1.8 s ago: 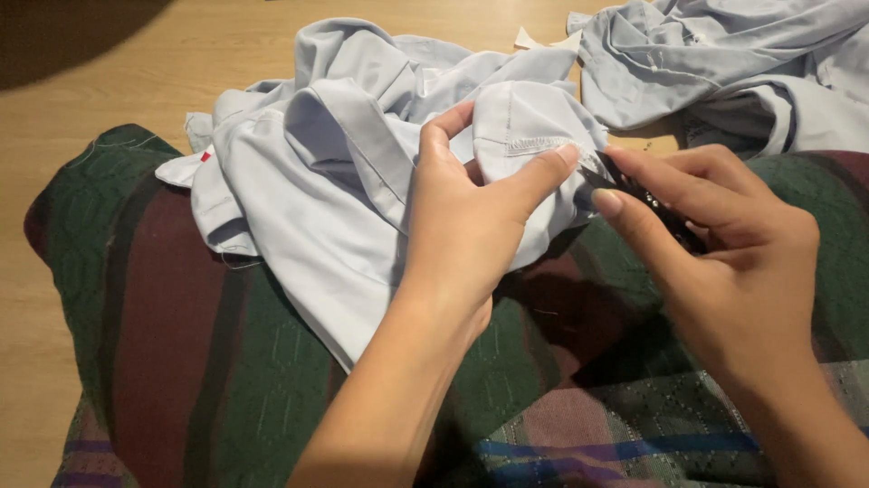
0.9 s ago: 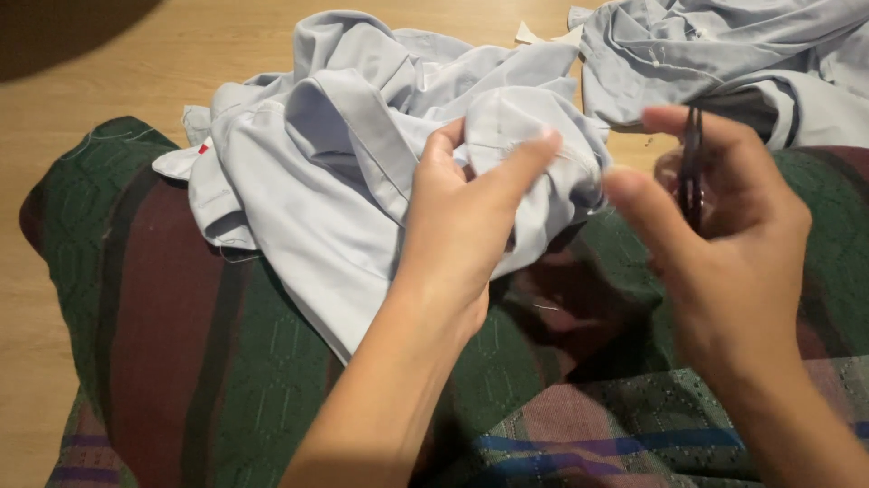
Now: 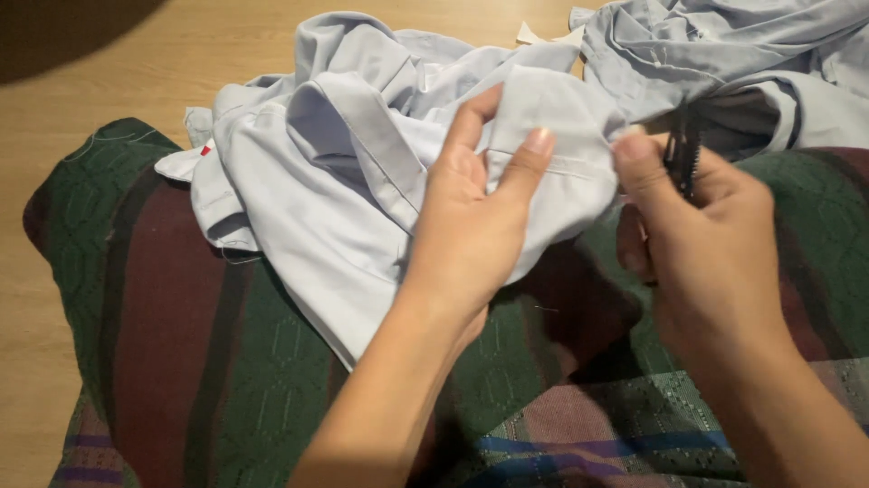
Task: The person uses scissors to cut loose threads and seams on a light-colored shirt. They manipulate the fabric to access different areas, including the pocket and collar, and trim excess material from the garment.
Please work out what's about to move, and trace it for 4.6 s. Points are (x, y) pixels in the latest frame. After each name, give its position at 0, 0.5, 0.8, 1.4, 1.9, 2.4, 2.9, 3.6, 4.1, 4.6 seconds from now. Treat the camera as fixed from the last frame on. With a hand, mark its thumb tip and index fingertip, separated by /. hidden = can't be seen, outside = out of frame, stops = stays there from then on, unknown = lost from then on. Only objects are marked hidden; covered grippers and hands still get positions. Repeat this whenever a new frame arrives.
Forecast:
light blue shirt with black lettering: (394, 169) (390, 156) (395, 169) (402, 166) (466, 178) (362, 171) (379, 172) (435, 159) (429, 183) (445, 235)
black thread snips: (679, 163) (648, 184) (636, 192) (673, 158) (721, 182) (717, 185) (738, 195) (723, 199) (714, 201) (680, 278)
left hand: (544, 147)/(531, 85) (474, 135)/(443, 88) (414, 124)/(446, 110) (283, 77)/(309, 88) (462, 95)/outside (533, 128)/(530, 51) (569, 124)/(551, 118) outside (278, 33)/(285, 38) (416, 278)/(374, 328)
right hand: (631, 148)/(616, 167) (576, 207)/(578, 182) (613, 168)/(598, 192) (661, 130)/(640, 150) (681, 154)/(656, 175) (679, 155)/(657, 168) (699, 169)/(684, 162) (611, 186)/(609, 185) (668, 230)/(662, 196) (653, 332)/(603, 291)

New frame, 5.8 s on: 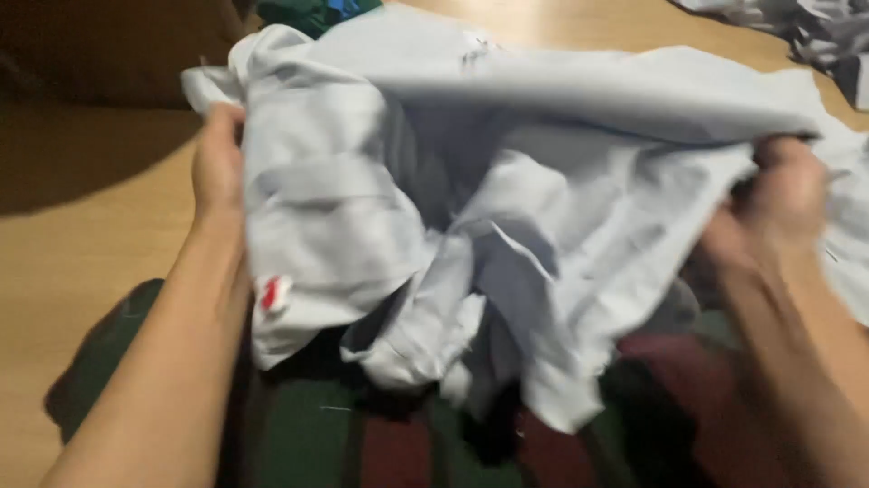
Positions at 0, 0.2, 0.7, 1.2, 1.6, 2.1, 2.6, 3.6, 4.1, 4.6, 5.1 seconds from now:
light blue shirt with black lettering: (475, 203) (460, 263) (472, 263) (498, 231) (531, 267) (508, 249) (468, 240) (493, 254) (536, 203) (497, 129) (455, 201)
black thread snips: hidden hidden hidden hidden hidden (659, 199) (610, 204) (613, 151) (729, 143) hidden hidden
left hand: (233, 114)/(257, 119) (274, 230)/(265, 259) (264, 237)/(273, 248) (495, 258)/(518, 237) (443, 240)/(396, 242) (401, 269)/(397, 270) (382, 188)/(359, 235) (460, 183)/(463, 135) (463, 106)/(435, 74) (418, 188)/(433, 157) (368, 185)/(363, 177)
right hand: (763, 137)/(734, 105) (673, 234)/(655, 230) (658, 293)/(649, 256) (603, 202)/(580, 214) (690, 197)/(665, 202) (683, 143)/(676, 175) (548, 182)/(551, 185) (558, 120)/(558, 142) (664, 112)/(665, 125) (632, 185)/(634, 189) (641, 233)/(645, 230)

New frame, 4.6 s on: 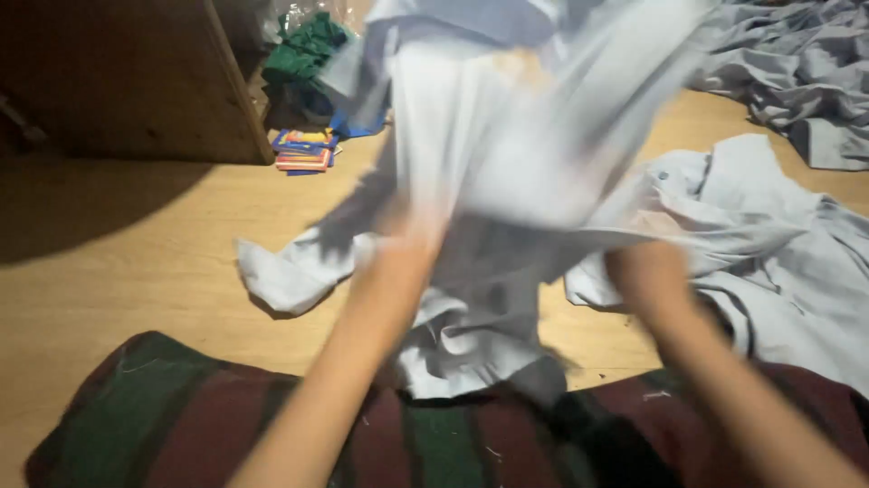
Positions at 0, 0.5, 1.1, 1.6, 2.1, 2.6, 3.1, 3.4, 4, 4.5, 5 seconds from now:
light blue shirt with black lettering: (489, 190) (447, 262) (448, 276) (465, 250) (447, 266) (498, 256) (482, 294) (473, 266) (473, 326) (427, 295) (404, 197)
left hand: (411, 247)/(427, 218) (363, 250)/(358, 241) (342, 305)/(333, 304) (302, 237)/(292, 244) (277, 302)/(305, 244) (311, 171)/(300, 105) (287, 223)/(299, 197) (225, 175)/(236, 155) (255, 201)/(238, 203) (126, 186)/(120, 194) (326, 92)/(324, 96)
right hand: (618, 244)/(620, 248) (628, 296)/(632, 292) (674, 276)/(644, 268) (660, 233)/(659, 221) (570, 301)/(584, 224) (795, 187)/(767, 198) (725, 240)/(721, 248) (681, 216)/(681, 217) (734, 250)/(762, 248) (655, 242)/(604, 161) (556, 97)/(617, 51)

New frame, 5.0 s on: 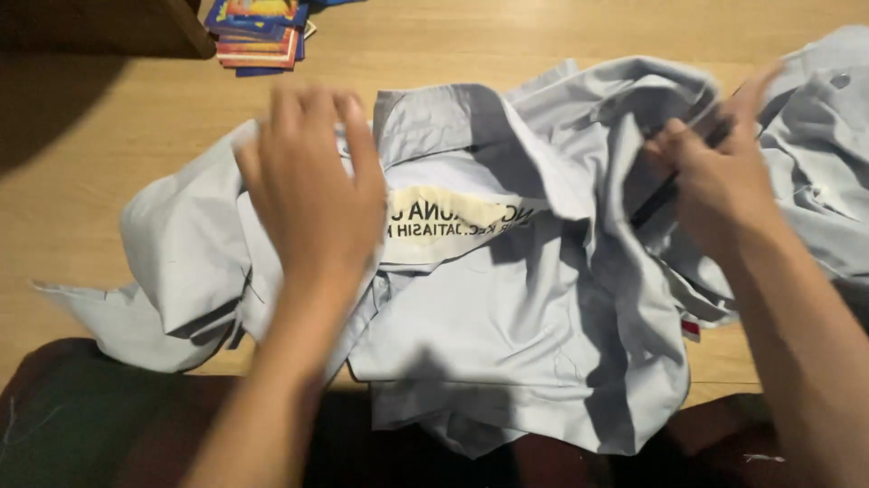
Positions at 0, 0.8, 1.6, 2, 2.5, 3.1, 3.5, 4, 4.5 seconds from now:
light blue shirt with black lettering: (448, 258) (456, 293) (465, 334) (466, 337) (468, 350) (476, 363) (479, 379) (461, 364) (459, 378)
black thread snips: (679, 176) hidden (662, 353) (643, 364) (620, 376) (664, 394) (633, 438) (659, 430) (649, 397)
left hand: (353, 109)/(349, 111) (424, 308)/(414, 250) (534, 332)/(519, 271) (486, 277)/(479, 277) (465, 295)/(472, 215) (562, 355)/(565, 351) (581, 348)/(578, 340) (570, 343)/(563, 332) (595, 356)/(587, 354)
right hand: (676, 130)/(782, 74) (510, 269)/(512, 267) (654, 284)/(676, 263) (545, 382)/(555, 315) (610, 357)/(626, 314) (658, 352)/(652, 333) (667, 406)/(654, 398) (689, 381)/(617, 358) (625, 416)/(623, 378)

